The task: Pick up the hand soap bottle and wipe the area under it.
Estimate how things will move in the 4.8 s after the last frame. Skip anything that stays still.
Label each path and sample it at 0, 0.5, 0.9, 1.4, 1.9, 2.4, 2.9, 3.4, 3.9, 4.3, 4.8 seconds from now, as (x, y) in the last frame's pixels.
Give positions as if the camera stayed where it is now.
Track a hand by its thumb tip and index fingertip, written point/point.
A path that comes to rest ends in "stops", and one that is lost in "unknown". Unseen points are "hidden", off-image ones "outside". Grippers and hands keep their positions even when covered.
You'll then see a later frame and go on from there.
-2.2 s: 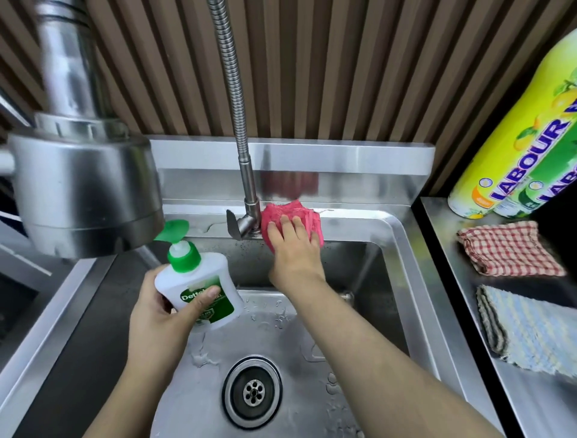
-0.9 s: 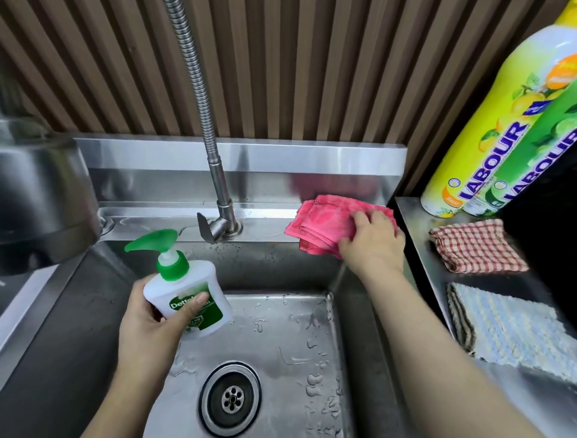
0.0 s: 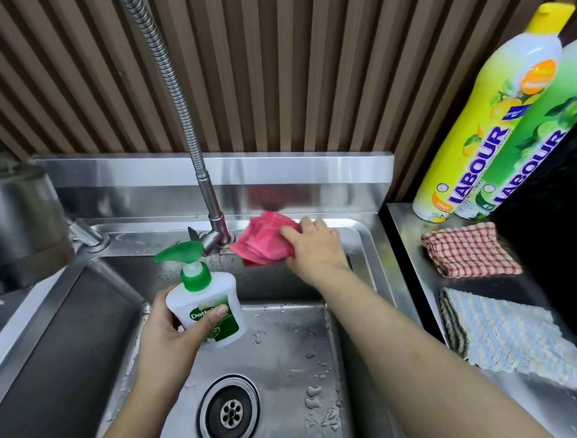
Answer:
white Dettol hand soap bottle with green pump: (206, 303) (193, 314) (200, 304) (191, 314) (176, 312) (177, 310) (175, 307) (196, 307) (215, 291) (234, 291) (227, 290)
pink cleaning cloth: (269, 238) (220, 169) (259, 201) (267, 209) (233, 212) (254, 234) (290, 230) (274, 238) (286, 203) (344, 168) (347, 177)
left hand: (223, 311)/(198, 286) (212, 324)/(191, 299) (218, 313)/(196, 290) (210, 323)/(187, 300) (200, 324)/(169, 300) (197, 319)/(170, 297) (195, 315)/(169, 292) (212, 317)/(189, 296) (234, 307)/(207, 274) (258, 305)/(230, 275) (249, 309)/(224, 277)
right hand: (287, 252)/(282, 226) (246, 194)/(222, 165) (283, 225)/(261, 210) (296, 231)/(281, 213) (262, 225)/(236, 210) (244, 253)/(244, 229) (286, 241)/(286, 221) (280, 243)/(275, 225) (305, 223)/(282, 206) (340, 197)/(351, 159) (337, 197)/(366, 165)

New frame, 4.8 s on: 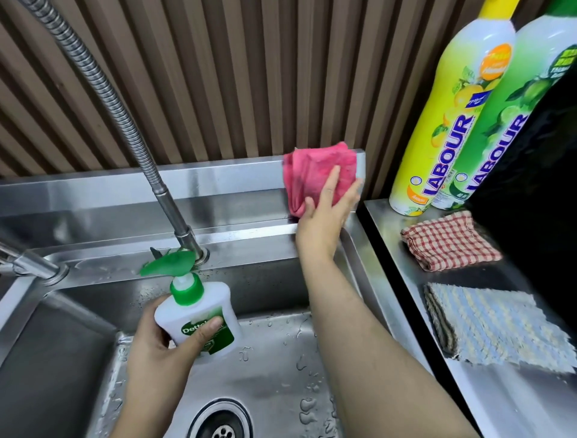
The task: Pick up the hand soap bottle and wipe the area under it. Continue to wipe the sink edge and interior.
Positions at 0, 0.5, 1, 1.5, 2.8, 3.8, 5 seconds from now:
white Dettol hand soap bottle with green pump: (197, 313) (166, 328) (190, 318) (288, 222) (304, 218) stops
pink cleaning cloth: (319, 178) (246, 211) (263, 241) (356, 310) (372, 330) outside outside
left hand: (223, 332)/(192, 300) (187, 343)/(159, 316) (213, 330)/(186, 304) (304, 230)/(282, 208) (293, 273)/(287, 262) outside unknown
right hand: (312, 199)/(337, 164) (240, 228)/(259, 196) (246, 253)/(255, 226) (340, 307)/(350, 282) (363, 334)/(370, 289) outside outside

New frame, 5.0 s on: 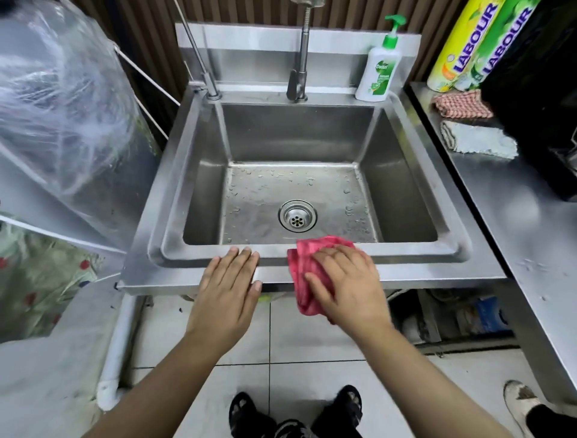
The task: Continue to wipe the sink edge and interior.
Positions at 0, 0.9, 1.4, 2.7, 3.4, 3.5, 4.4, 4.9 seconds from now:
pink cleaning cloth: (316, 269) (306, 268) (139, 264) (180, 169) (195, 124) (197, 114) (226, 115) (239, 80)
left hand: (256, 277)/(252, 256) (157, 287)/(159, 256) (109, 319)/(118, 287) (161, 255)/(171, 228) (179, 188)/(187, 172) (178, 178)/(188, 165) (193, 121)/(203, 119) (208, 107)/(216, 109)
right hand: (310, 271)/(317, 259) (295, 266)/(307, 256) (117, 277)/(133, 250) (167, 171)/(155, 157) (185, 118)/(177, 106) (187, 107)/(182, 96) (231, 105)/(222, 94) (216, 97)/(226, 84)

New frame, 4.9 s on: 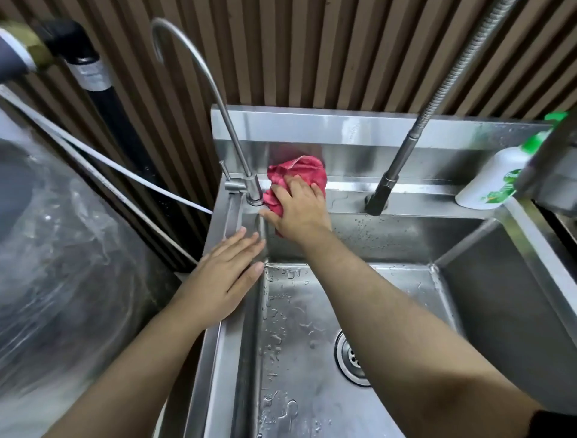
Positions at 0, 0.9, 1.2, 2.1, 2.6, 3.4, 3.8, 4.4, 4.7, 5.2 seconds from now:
pink cleaning cloth: (296, 182) (349, 192) (347, 196) hidden hidden (393, 202) (403, 268) (310, 218) (311, 202) (328, 197)
left hand: (262, 264)/(265, 237) (264, 268)/(268, 241) (273, 277)/(277, 249) (339, 217)/(324, 190) (325, 224)/(316, 189) (326, 219)/(314, 192) (312, 207)/(303, 183) (284, 216)/(288, 189) (283, 221)/(289, 192) (287, 216)/(288, 189)
right hand: (263, 207)/(276, 182) (327, 204)/(333, 181) (326, 220)/(326, 185) unknown

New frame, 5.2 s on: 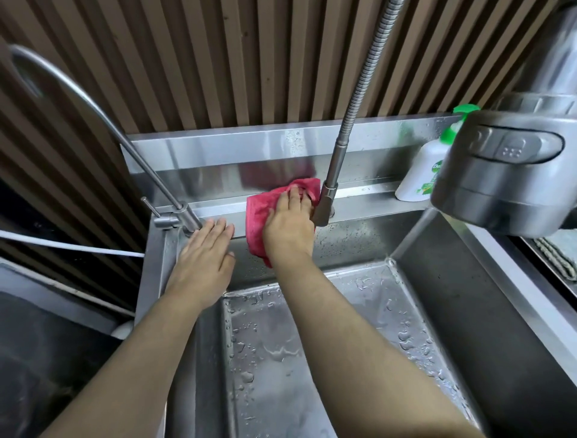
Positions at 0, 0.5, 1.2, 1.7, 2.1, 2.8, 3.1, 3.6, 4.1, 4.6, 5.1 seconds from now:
pink cleaning cloth: (273, 215) (279, 216) (299, 249) hidden hidden (362, 309) (304, 301) (323, 334) (264, 312) (299, 376) outside
left hand: (231, 244)/(229, 214) (231, 243)/(228, 214) (234, 242)/(229, 215) (271, 238)/(264, 208) (284, 241)/(275, 221) (198, 299)/(181, 259) (188, 317)/(175, 275) (191, 320)/(184, 281) (189, 313)/(184, 279) outside outside
right hand: (276, 206)/(290, 185) (261, 214)/(284, 194) (304, 273)/(290, 240) unknown

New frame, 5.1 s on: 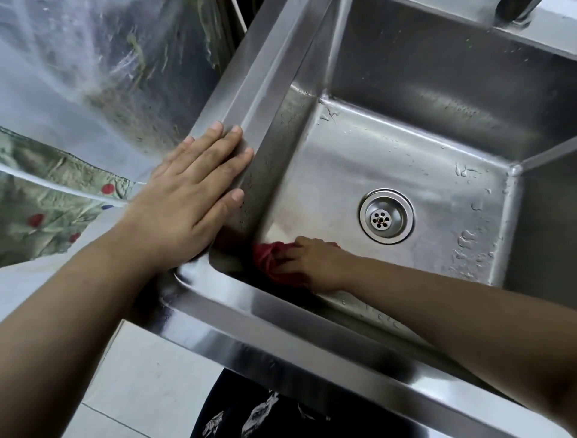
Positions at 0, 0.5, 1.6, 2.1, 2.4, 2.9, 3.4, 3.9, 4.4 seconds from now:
pink cleaning cloth: (281, 261) (292, 263) (383, 310) (468, 301) (451, 276) (468, 263) (486, 233) (487, 199) (362, 163)
left hand: (240, 187)/(244, 144) (241, 189)/(246, 145) (371, 302)/(381, 306) (447, 317)/(463, 312) (439, 295)/(456, 287) (469, 271)/(478, 262) (487, 250)/(495, 233) (494, 207)/(491, 192) (372, 163)/(353, 148)
right hand: (292, 275)/(276, 267) (299, 264)/(280, 258) outside outside outside outside outside outside outside

